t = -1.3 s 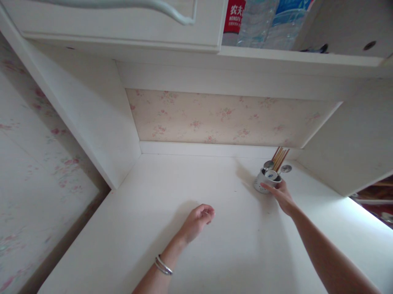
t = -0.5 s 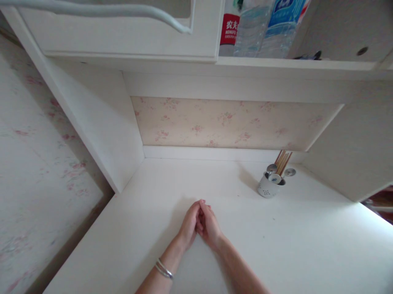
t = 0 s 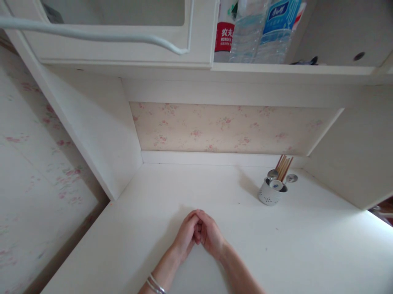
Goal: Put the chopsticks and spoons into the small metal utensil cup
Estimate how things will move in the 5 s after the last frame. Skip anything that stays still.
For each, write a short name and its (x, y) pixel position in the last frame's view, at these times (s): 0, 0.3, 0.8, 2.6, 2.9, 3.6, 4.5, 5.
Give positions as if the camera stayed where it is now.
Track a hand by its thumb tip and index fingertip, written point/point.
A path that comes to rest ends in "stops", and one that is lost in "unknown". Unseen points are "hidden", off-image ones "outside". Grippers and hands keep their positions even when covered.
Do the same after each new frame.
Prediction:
perforated metal utensil cup: (271, 192) (271, 192) (271, 192) (271, 192) (256, 206) (190, 265) (187, 260) (190, 258)
bunch of chopsticks and spoons: (281, 172) (281, 172) (281, 172) (281, 172) (260, 182) (171, 221) (168, 220) (168, 216)
left hand: (202, 212)/(204, 219) (201, 213)/(204, 218) (203, 214)/(204, 219) (205, 215)/(206, 214) (206, 216)/(208, 217) (170, 197)/(175, 190) (178, 199)/(177, 199) (179, 198)/(185, 199)
right hand: (196, 209)/(191, 220) (197, 210)/(192, 218) (196, 211)/(191, 219) (263, 194)/(293, 197) unknown

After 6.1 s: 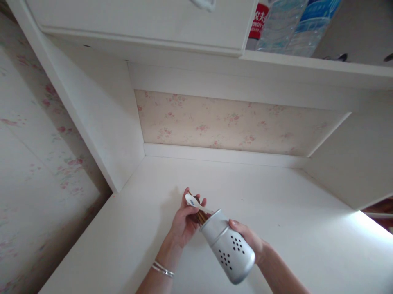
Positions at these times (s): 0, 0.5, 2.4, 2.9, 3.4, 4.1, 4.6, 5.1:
perforated metal utensil cup: (228, 247) (217, 252) hidden (211, 238) (211, 240) (215, 243) (216, 244) (219, 246)
bunch of chopsticks and spoons: (196, 207) (192, 210) (165, 179) (169, 176) (163, 180) (166, 179) (164, 176) hidden
left hand: (198, 207)/(189, 189) (195, 196)/(188, 189) (180, 161)/(179, 155) (176, 174)/(170, 175) (175, 171)/(173, 169) (167, 163)/(164, 161) (177, 171)/(172, 164) unknown
right hand: (229, 221)/(214, 235) (222, 236)/(202, 238) unknown

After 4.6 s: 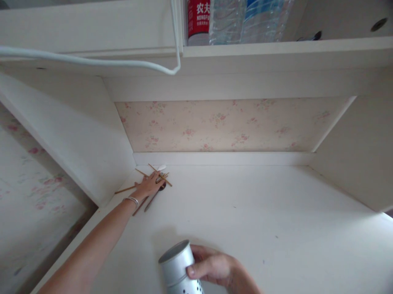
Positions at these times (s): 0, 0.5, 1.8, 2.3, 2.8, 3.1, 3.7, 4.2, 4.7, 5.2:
perforated metal utensil cup: (181, 270) (183, 273) (183, 266) (188, 240) (191, 176) (190, 168) stops
right hand: (191, 282)/(173, 263) (193, 280)/(174, 261) (192, 265)/(178, 244) (196, 245)/(189, 221) (186, 180)/(195, 170) (185, 171)/(194, 163) (190, 214)/(193, 211) (181, 230)/(177, 233) (181, 231)/(176, 230) (181, 230)/(178, 234)

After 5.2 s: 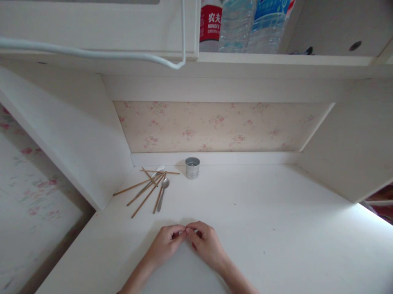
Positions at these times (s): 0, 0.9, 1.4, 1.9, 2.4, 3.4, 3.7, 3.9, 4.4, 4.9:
right hand: (188, 228)/(184, 233) (189, 230)/(186, 240) stops

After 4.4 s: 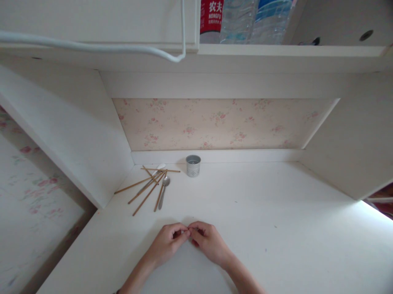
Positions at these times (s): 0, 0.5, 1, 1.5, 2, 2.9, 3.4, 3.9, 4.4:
perforated metal utensil cup: (193, 166) (193, 166) (193, 166) (193, 166) (193, 166) (193, 166) (193, 166) (192, 170) (207, 200)
bunch of chopsticks and spoons: (152, 184) (152, 184) (152, 184) (153, 184) (155, 182) (149, 234) (144, 241) (138, 238) (141, 240)
wooden chopstick: (163, 170) (163, 170) (163, 170) (163, 170) (164, 169) (169, 216) (170, 221) (170, 224) (170, 224)
left hand: (190, 231)/(191, 239) (190, 231)/(191, 239) (186, 224)/(187, 232) (172, 181)/(166, 171) (170, 175)/(164, 167) (170, 221)/(167, 207) (170, 228)/(165, 213) (160, 222)/(156, 212) (149, 230)/(151, 226)
right hand: (190, 229)/(187, 239) (190, 230)/(187, 239) (191, 228)/(188, 236) (193, 226)/(189, 235) (193, 226)/(189, 234) (193, 227)/(190, 236) (195, 183)/(195, 178) (191, 172)/(195, 169) (213, 210)/(211, 205)

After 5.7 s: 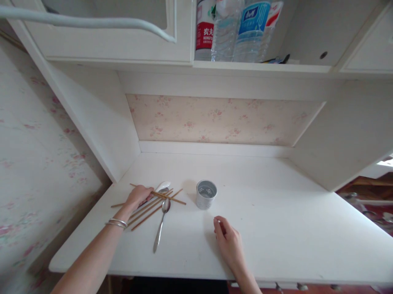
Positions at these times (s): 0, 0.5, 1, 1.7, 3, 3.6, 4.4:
wooden chopstick: (169, 198) (168, 196) (162, 195) (216, 155) (206, 176) stops
wooden chopstick: (146, 190) (146, 190) (146, 190) (146, 190) (146, 190) (148, 191) (151, 177)
left hand: (155, 189)/(151, 198) (154, 188)/(151, 203) (163, 226)/(159, 235) (164, 229)/(163, 231) (165, 229)/(164, 230) (154, 194)/(153, 201) (157, 176)/(157, 184)
right hand: (215, 221)/(212, 221) (171, 204)/(168, 200) (171, 198)/(170, 199) (204, 167)/(207, 165) (208, 180)/(205, 181) (213, 189)/(213, 180) (213, 192)/(211, 184)

